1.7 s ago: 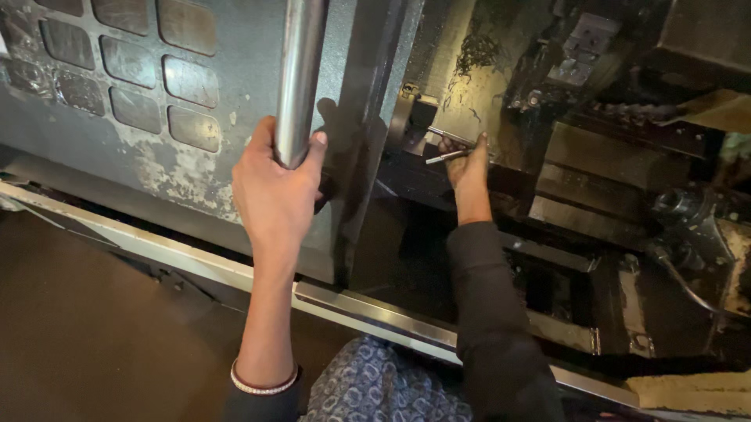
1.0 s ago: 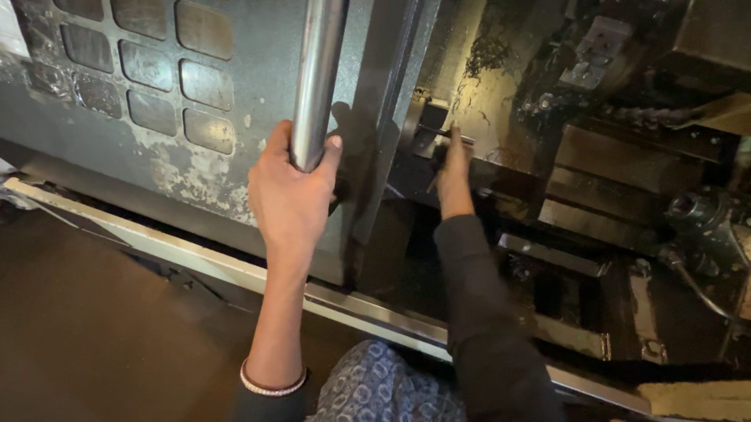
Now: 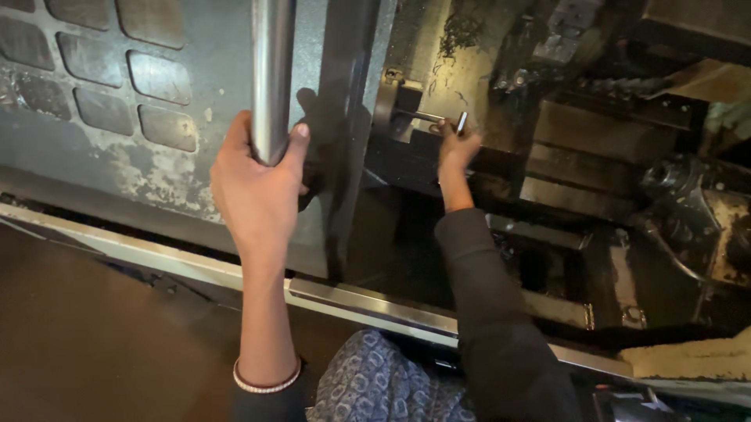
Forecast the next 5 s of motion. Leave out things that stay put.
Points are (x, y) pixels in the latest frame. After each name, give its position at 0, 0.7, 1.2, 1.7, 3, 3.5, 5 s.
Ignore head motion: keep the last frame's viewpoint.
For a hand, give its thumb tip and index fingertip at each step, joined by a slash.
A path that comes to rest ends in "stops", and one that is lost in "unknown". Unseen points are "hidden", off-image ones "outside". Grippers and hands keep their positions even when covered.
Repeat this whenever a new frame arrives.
grey sliding machine door with windows and steel handle: (103, 111) (104, 111) (102, 107) (150, 121) (454, 180) (515, 176) hidden
steel rod: (460, 125) (455, 126) (442, 202) (476, 272) outside outside outside
left hand: (303, 124)/(279, 126) (302, 122)/(276, 128) (288, 122)/(270, 136) (359, 145)/(329, 152) outside outside unknown
right hand: (442, 122)/(447, 121) (439, 122)/(442, 121) (431, 169)/(432, 167) (475, 235)/(479, 235) outside outside outside

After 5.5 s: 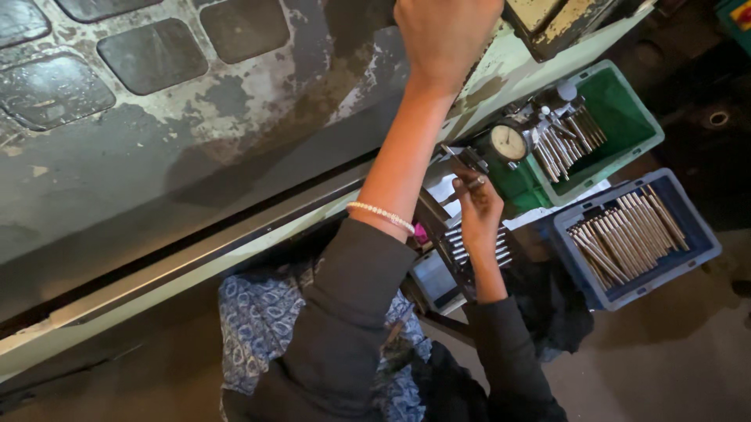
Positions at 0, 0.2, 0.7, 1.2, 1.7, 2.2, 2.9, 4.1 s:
grey sliding machine door with windows and steel handle: hidden hidden (160, 52) (150, 51) (148, 51) (153, 53) (148, 62) (148, 62)
steel rod: (472, 185) (467, 189) (469, 187) (478, 170) (482, 165) (485, 174) hidden (480, 179)
right hand: (456, 182)/(456, 174) (453, 191)/(455, 180) (455, 197)/(456, 187) (462, 179)/(467, 171) (464, 180)/(470, 166) (465, 187)/(470, 175) (480, 179)/(487, 160) (449, 185)/(452, 172)

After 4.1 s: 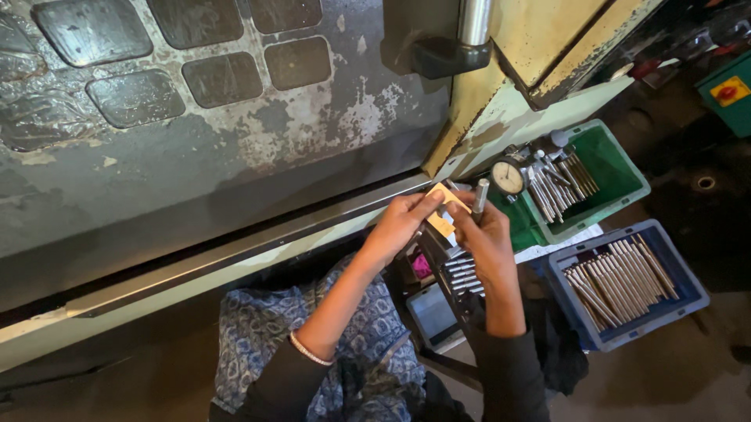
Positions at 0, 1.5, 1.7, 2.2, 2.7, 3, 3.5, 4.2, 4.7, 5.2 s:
steel rod: (479, 203) (450, 212) (445, 212) (443, 211) (448, 223) (467, 236) (437, 246) (422, 227) (410, 235) (411, 246)
flat metal snap gauge: (445, 210) (423, 224) (422, 225) (429, 222) (434, 226) (410, 209) (411, 194) (422, 203) (417, 207) (420, 210)
left hand: (435, 195)/(445, 211) (430, 199)/(414, 234) (428, 198)/(414, 231) (426, 198)/(430, 220) (434, 208)/(445, 218) (404, 183)/(408, 206) (406, 184)/(416, 189) (415, 184)/(423, 197) (417, 190)/(425, 197) (421, 194)/(428, 198)
right hand: (451, 206)/(454, 195) (454, 235)/(448, 225) (453, 236)/(449, 229) (448, 232)/(452, 222) (444, 238)/(446, 231) (440, 238)/(439, 237) (426, 236)/(433, 233) (436, 238)/(435, 228) (417, 248)/(414, 240) (404, 262)/(407, 249)

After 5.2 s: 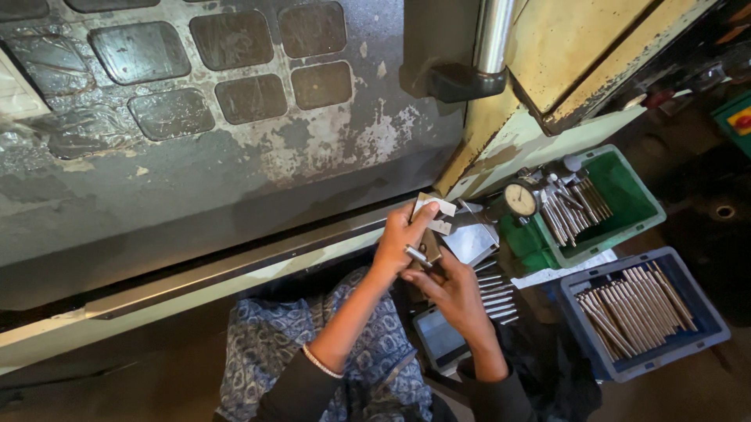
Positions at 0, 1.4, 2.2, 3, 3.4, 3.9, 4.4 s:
steel rod: (421, 259) (462, 229) (492, 219) (509, 231) (534, 207) (535, 207) hidden
left hand: (433, 207)/(439, 211) (435, 232)/(436, 246) (431, 239)/(432, 235) (484, 253)/(482, 245) (509, 244)/(507, 221) (518, 241)/(514, 217) (476, 309)/(476, 277)
right hand: (413, 274)/(417, 261) (450, 235)/(447, 235) (489, 215)/(495, 211) (504, 229)/(513, 222) (530, 213)/(531, 193) (532, 205)/(532, 194) (491, 265)/(494, 259)

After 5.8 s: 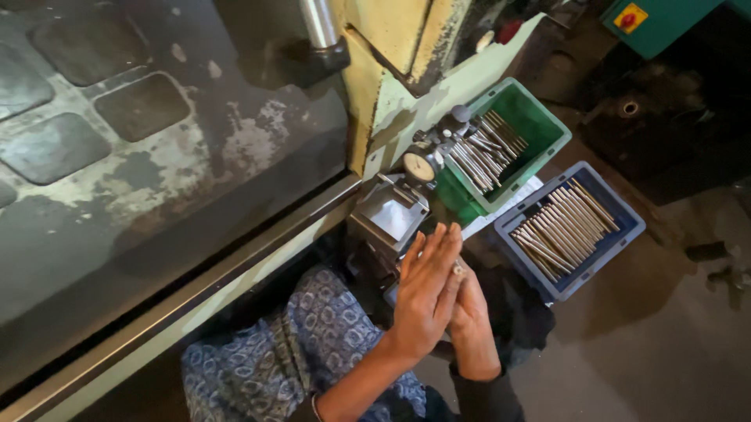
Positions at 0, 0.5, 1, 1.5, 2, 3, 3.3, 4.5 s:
steel rod: (458, 271) (415, 262) (301, 177) (138, 41) (147, 45) stops
left hand: (457, 269)/(456, 233) (385, 259)/(382, 225) (103, 114)/(76, 72) (40, 23)/outside (43, 24)/outside (40, 21)/outside stops
right hand: (453, 249)/(440, 237) (452, 255)/(419, 249) (278, 176)/(265, 149) (120, 47)/(91, 3) (120, 43)/outside stops

